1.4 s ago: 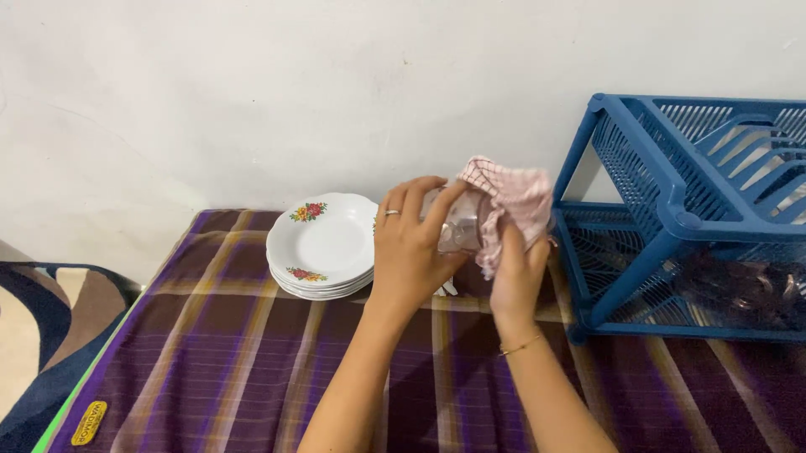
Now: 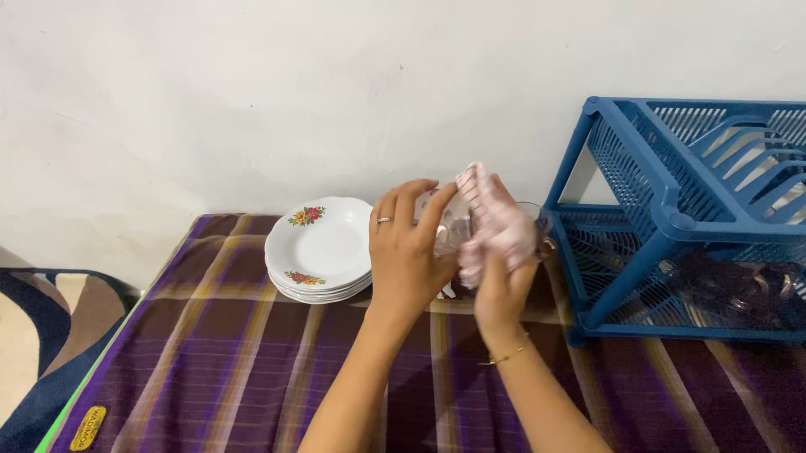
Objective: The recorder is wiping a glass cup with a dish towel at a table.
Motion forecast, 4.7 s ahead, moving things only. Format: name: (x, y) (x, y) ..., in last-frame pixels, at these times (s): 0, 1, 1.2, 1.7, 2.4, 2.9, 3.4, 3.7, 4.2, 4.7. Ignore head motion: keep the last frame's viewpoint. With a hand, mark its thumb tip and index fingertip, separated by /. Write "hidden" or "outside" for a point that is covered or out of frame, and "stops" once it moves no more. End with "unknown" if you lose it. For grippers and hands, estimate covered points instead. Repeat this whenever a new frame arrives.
clear glass cup: (450, 223) (458, 229) (461, 231) (447, 223) (428, 211) (460, 231) (466, 234) (470, 237) (441, 223) (414, 211)
pink checkered dish towel: (494, 224) (433, 240) (506, 226) (434, 239) (464, 234) (512, 215) (443, 241) (535, 216) (438, 245) (435, 244)
left hand: (457, 248)/(450, 186) (457, 242)/(452, 196) (468, 254)/(480, 210) (450, 248)/(456, 195) (457, 235)/(446, 181) (464, 260)/(475, 195) (453, 243)/(438, 196) (468, 267)/(478, 204) (451, 244)/(437, 192) (423, 231)/(428, 191)
right hand: (486, 235)/(487, 204) (449, 252)/(437, 226) (506, 227)/(505, 195) (456, 258)/(431, 237) (465, 247)/(471, 209) (515, 224)/(516, 201) (439, 257)/(452, 225) (530, 227)/(522, 219) (452, 251)/(438, 240) (413, 276)/(443, 220)

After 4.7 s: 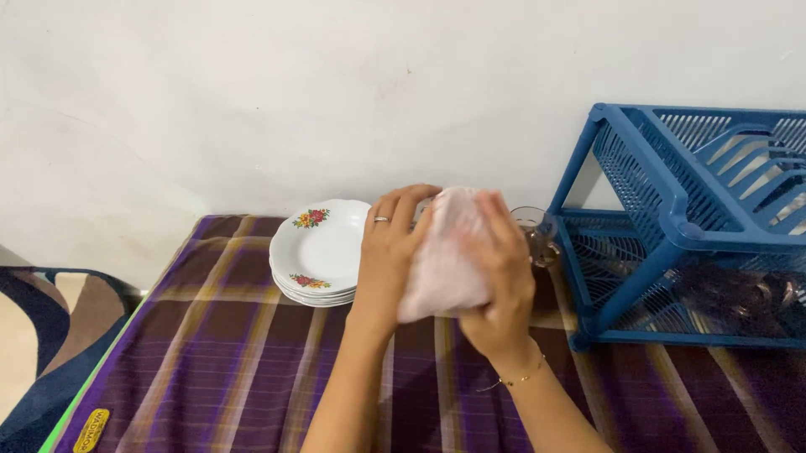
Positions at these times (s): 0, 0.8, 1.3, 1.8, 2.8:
clear glass cup: (424, 216) (441, 225) (452, 231) (480, 245) (419, 199)
pink checkered dish towel: (448, 252) (433, 258) (507, 238) (552, 222) (480, 226)
left hand: (433, 236)/(438, 198) (452, 243)/(446, 198) (452, 255)/(455, 191) (472, 262)/(491, 213) (451, 221)/(394, 171)
right hand: (426, 284)/(457, 227) (406, 284)/(425, 249) (492, 251)/(477, 247) (554, 244)/(544, 215) (476, 243)/(486, 209)

